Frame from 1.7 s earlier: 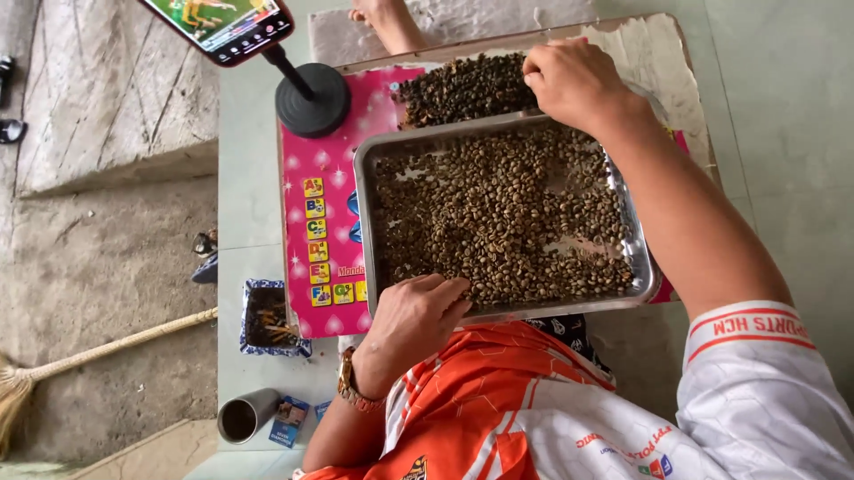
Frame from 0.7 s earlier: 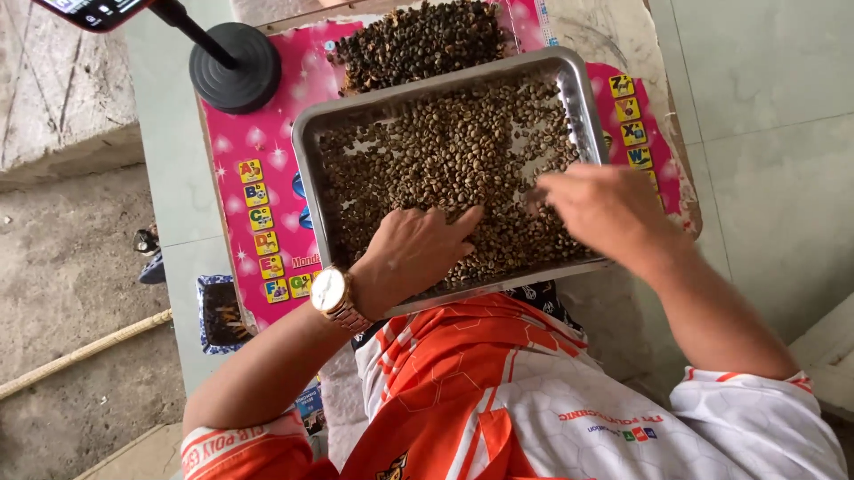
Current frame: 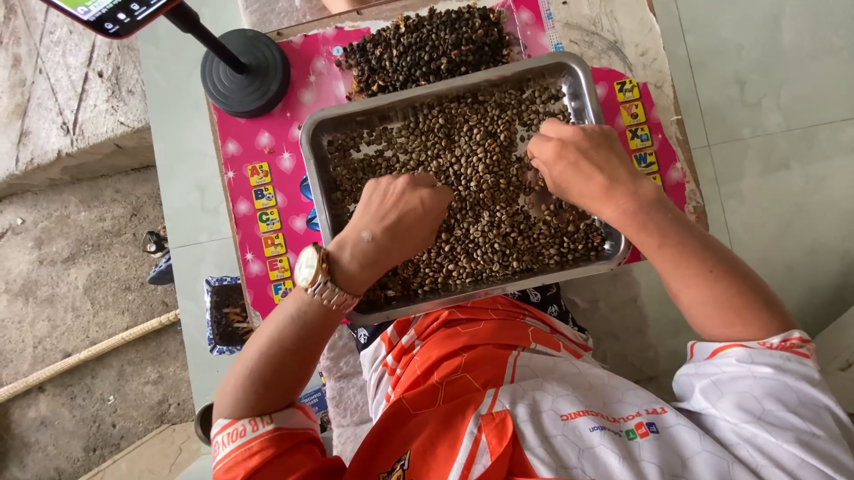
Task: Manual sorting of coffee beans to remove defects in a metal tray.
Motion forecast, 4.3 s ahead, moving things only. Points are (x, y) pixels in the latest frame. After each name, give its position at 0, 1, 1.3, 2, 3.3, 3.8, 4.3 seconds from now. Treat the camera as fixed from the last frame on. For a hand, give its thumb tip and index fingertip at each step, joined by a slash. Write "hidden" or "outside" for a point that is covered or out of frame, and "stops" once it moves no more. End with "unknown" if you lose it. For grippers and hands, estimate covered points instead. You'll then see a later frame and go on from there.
left hand: (425, 196)/(427, 214) (416, 224)/(416, 235) (420, 268)/(420, 266) (50, 98)/outside (183, 7)/outside (163, 23)/outside (112, 51)/(32, 3)
right hand: (541, 155)/(540, 158) (576, 159)/(584, 169) (545, 181)/(539, 181) (542, 218)/(538, 199) (537, 230)/(533, 203) stops

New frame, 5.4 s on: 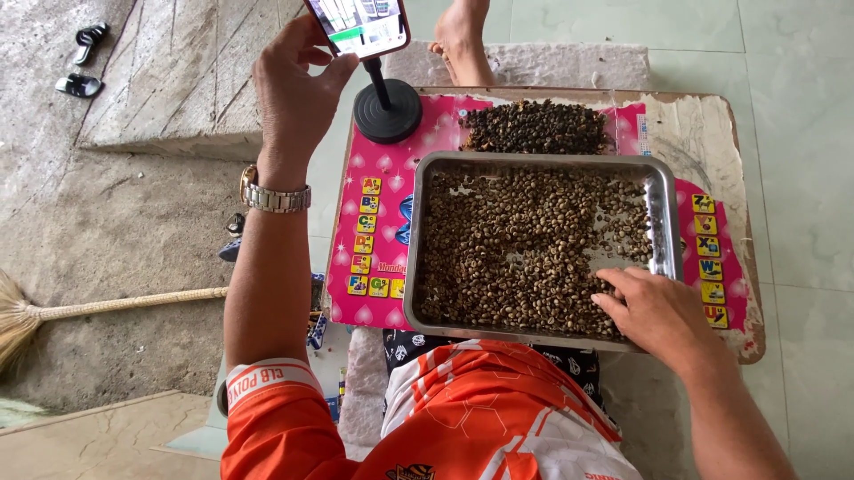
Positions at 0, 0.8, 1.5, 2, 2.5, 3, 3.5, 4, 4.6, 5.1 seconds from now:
left hand: (352, 61)/(334, 21) (338, 37)/(332, 26) (353, 57)/(338, 22) (361, 60)/(344, 28) (359, 54)/(329, 10) (298, 24)/(336, 35) (321, 40)/(326, 12) (305, 20)/(333, 32) (301, 35)/(328, 20) (454, 249)/(462, 224)
right hand: (603, 297)/(602, 273) (599, 296)/(600, 272) (600, 298)/(600, 272) (598, 298)/(600, 272) (600, 298)/(600, 273) (601, 297)/(599, 272) (576, 289)/(573, 278) (568, 282)/(566, 267) (563, 288)/(567, 261) (570, 263)/(569, 257)

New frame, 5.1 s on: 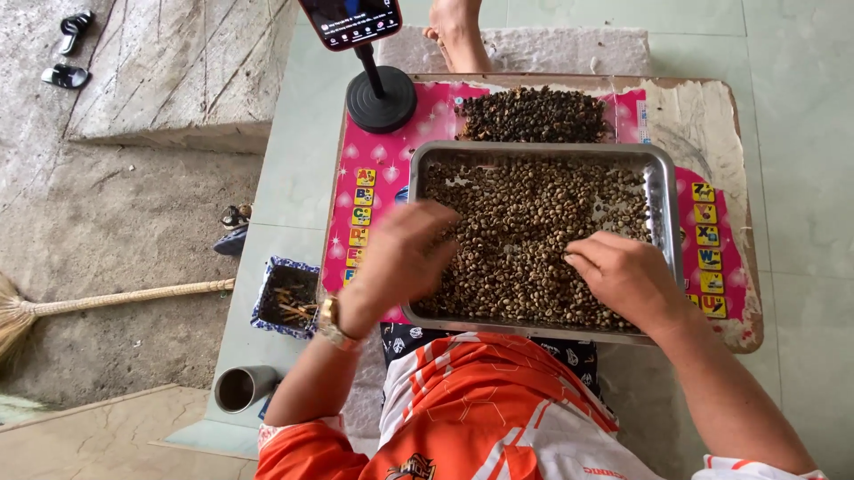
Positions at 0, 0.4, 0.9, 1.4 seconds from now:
left hand: (454, 242)/(463, 217) (505, 320)/(501, 266) (519, 315)/(509, 273) (516, 313)/(508, 272)
right hand: (572, 255)/(570, 249) (577, 263)/(586, 236) (635, 179)/(634, 173) (622, 181)/(623, 186)

